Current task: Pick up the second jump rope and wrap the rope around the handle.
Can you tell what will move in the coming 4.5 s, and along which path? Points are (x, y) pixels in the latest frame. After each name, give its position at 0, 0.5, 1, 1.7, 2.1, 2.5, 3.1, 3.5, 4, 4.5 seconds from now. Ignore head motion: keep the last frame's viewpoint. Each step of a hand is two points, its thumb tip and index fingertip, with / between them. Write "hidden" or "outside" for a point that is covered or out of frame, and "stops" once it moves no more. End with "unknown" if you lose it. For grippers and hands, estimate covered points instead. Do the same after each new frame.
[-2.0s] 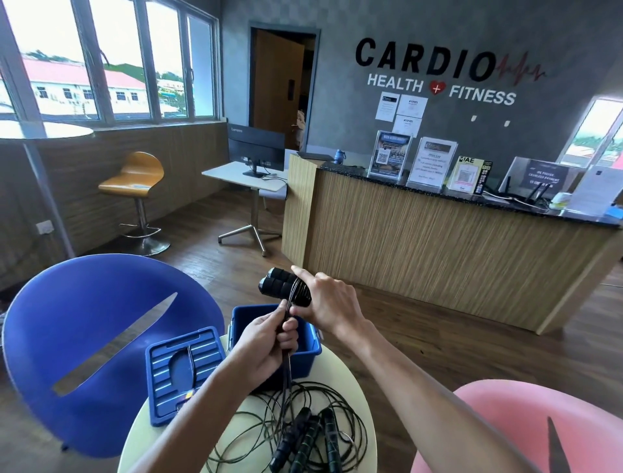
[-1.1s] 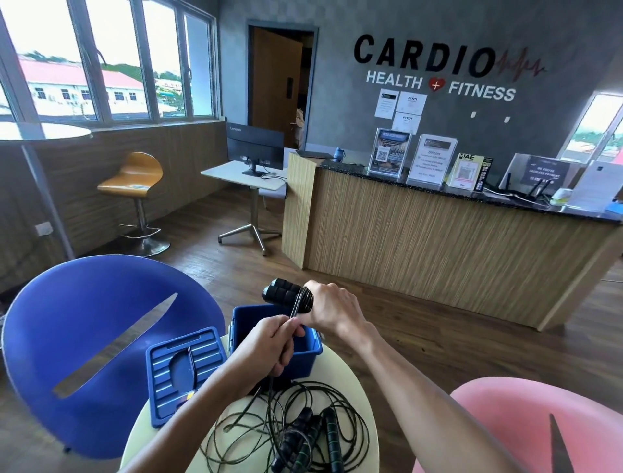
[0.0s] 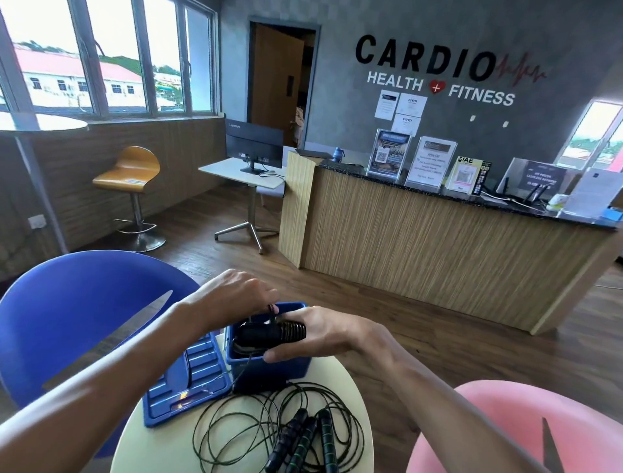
black jump rope with foam handles: (279, 334) (289, 297) (293, 284) (290, 283) (280, 314) (294, 296) (291, 297) (289, 310) (279, 333) (288, 291)
left hand: (273, 308)/(256, 307) (270, 293)/(266, 291) (280, 296)/(276, 307) (283, 283)/(296, 295) (284, 267)/(289, 292) (286, 302)/(291, 324) (281, 323)/(284, 342) (276, 317)/(275, 315) (250, 315)/(251, 319) (274, 284)/(265, 285)
right hand: (265, 358)/(266, 337) (282, 310)/(282, 268) (289, 292)/(297, 254) (286, 292)/(294, 255) (277, 326)/(291, 291) (283, 312)/(306, 291) (282, 318)/(287, 294) (278, 327)/(276, 315) (271, 355)/(273, 320) (286, 302)/(285, 261)

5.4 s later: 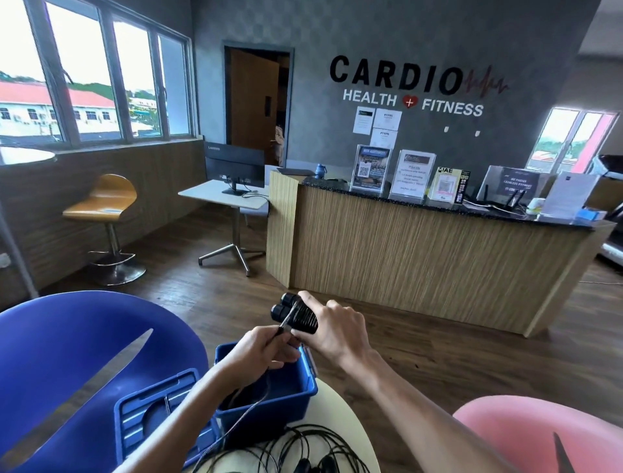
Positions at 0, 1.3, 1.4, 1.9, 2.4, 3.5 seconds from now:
black jump rope with foam handles: (299, 315) (300, 320) (302, 321) (297, 374) (310, 320) (314, 323)
left hand: (287, 332)/(295, 346) (284, 334)/(278, 339) (280, 335)/(276, 337) (287, 338)/(276, 332) (292, 324)/(290, 327) (291, 328)/(303, 337)
right hand: (291, 327)/(302, 284) (290, 342)/(296, 310) (291, 345)/(298, 316) (298, 400)/(291, 363) (303, 335)/(301, 293) (308, 338)/(310, 294)

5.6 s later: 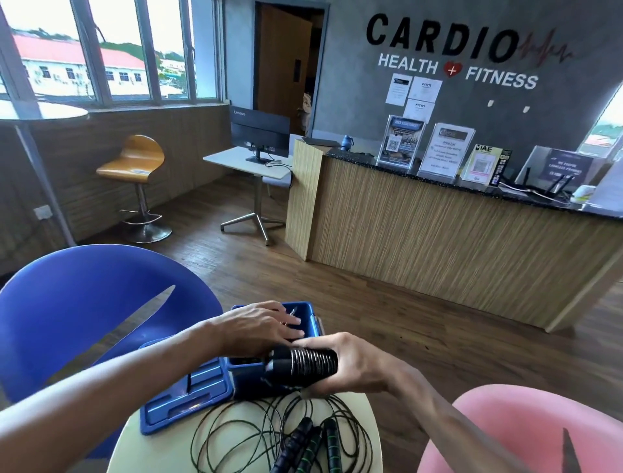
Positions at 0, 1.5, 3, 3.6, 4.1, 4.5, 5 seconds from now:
black jump rope with foam handles: (306, 364) (312, 328) (322, 338) (325, 338) (319, 336) (321, 329) (311, 337)
left hand: (283, 349)/(295, 348) (286, 306)/(296, 314) (310, 316)/(306, 285) (317, 329)/(305, 340) (304, 307)/(299, 321) (311, 331)/(301, 337) (296, 345)/(288, 363)
right hand: (304, 393)/(288, 345) (312, 337)/(311, 292) (313, 347)/(321, 305) (322, 344)/(329, 309) (308, 350)/(313, 311) (308, 340)/(315, 294) (300, 347)/(305, 305)

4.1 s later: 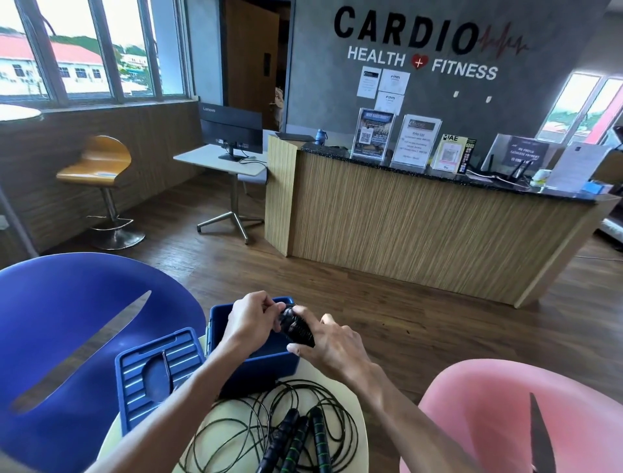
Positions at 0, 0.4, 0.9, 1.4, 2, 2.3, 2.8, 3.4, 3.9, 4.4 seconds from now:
black jump rope with foam handles: (298, 328) (299, 321) (289, 329) (293, 325) (292, 323) (294, 320) (273, 339) (275, 357) (277, 342) (278, 342)
left hand: (282, 301)/(276, 314) (289, 323)/(279, 330) (276, 338)/(269, 356) (274, 334)/(287, 339) (272, 336)/(280, 346) (262, 341)/(271, 355) unknown
right hand: (287, 342)/(291, 304) (287, 332)/(291, 287) (279, 339)/(282, 298) (281, 334)/(286, 293) (281, 334)/(284, 292) (281, 333)/(286, 293) (261, 361)/(255, 310) (265, 375)/(261, 333) (268, 362)/(269, 321) (268, 364)/(268, 316)

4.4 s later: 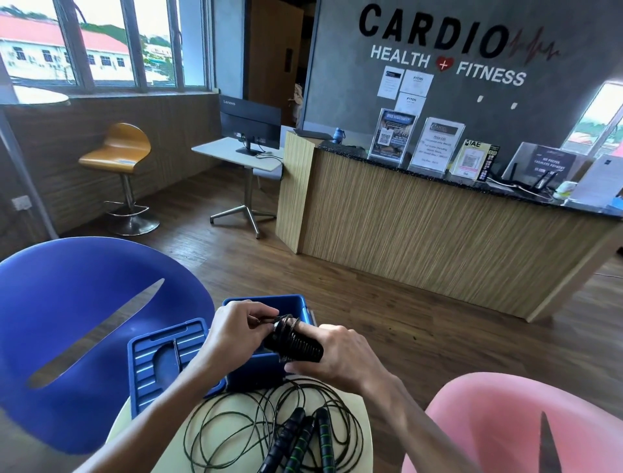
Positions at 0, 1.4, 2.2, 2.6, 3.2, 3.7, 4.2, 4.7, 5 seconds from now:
black jump rope with foam handles: (294, 342) (300, 350) (304, 351) (305, 346) (289, 366) (285, 372) (293, 364) (272, 373) (273, 375)
left hand: (273, 327)/(280, 313) (289, 336)/(291, 327) (304, 353)/(295, 349) (300, 368)/(294, 360) (284, 383)/(290, 344) (281, 418)/(297, 353) (287, 378)/(290, 344) (265, 403)/(269, 369) (269, 390)/(268, 360)
right hand: (283, 364)/(284, 315) (291, 363)/(294, 316) (295, 368)/(311, 335) (285, 367)/(305, 342) (295, 375)/(301, 354) (293, 389)/(292, 359) (294, 382)/(300, 358) (277, 393)/(284, 369) (278, 390)/(282, 376)

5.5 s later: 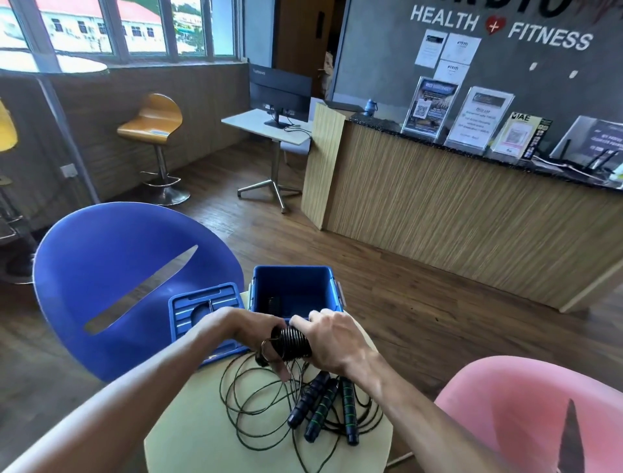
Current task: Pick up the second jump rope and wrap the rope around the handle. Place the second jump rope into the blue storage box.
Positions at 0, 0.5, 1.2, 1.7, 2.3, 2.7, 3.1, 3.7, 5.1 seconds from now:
black jump rope with foam handles: (290, 342) (282, 349) (260, 355) (252, 367) (235, 368) (258, 343) (290, 295) (292, 294) (292, 301)
left hand: (288, 378)/(290, 352) (273, 371)/(275, 340) (254, 393)/(271, 330) (241, 379)/(246, 357) (232, 394)/(245, 346) (254, 346)/(264, 328) (280, 293)/(283, 262) (256, 278)/(253, 274) (272, 372)/(282, 341)
right hand: (303, 337)/(293, 321) (306, 342)/(292, 330) (281, 354)/(274, 333) (269, 369)/(267, 359) (255, 370)/(255, 355) (259, 354)/(271, 331) (279, 303)/(297, 293) (284, 300)/(302, 301) (314, 366)/(344, 354)

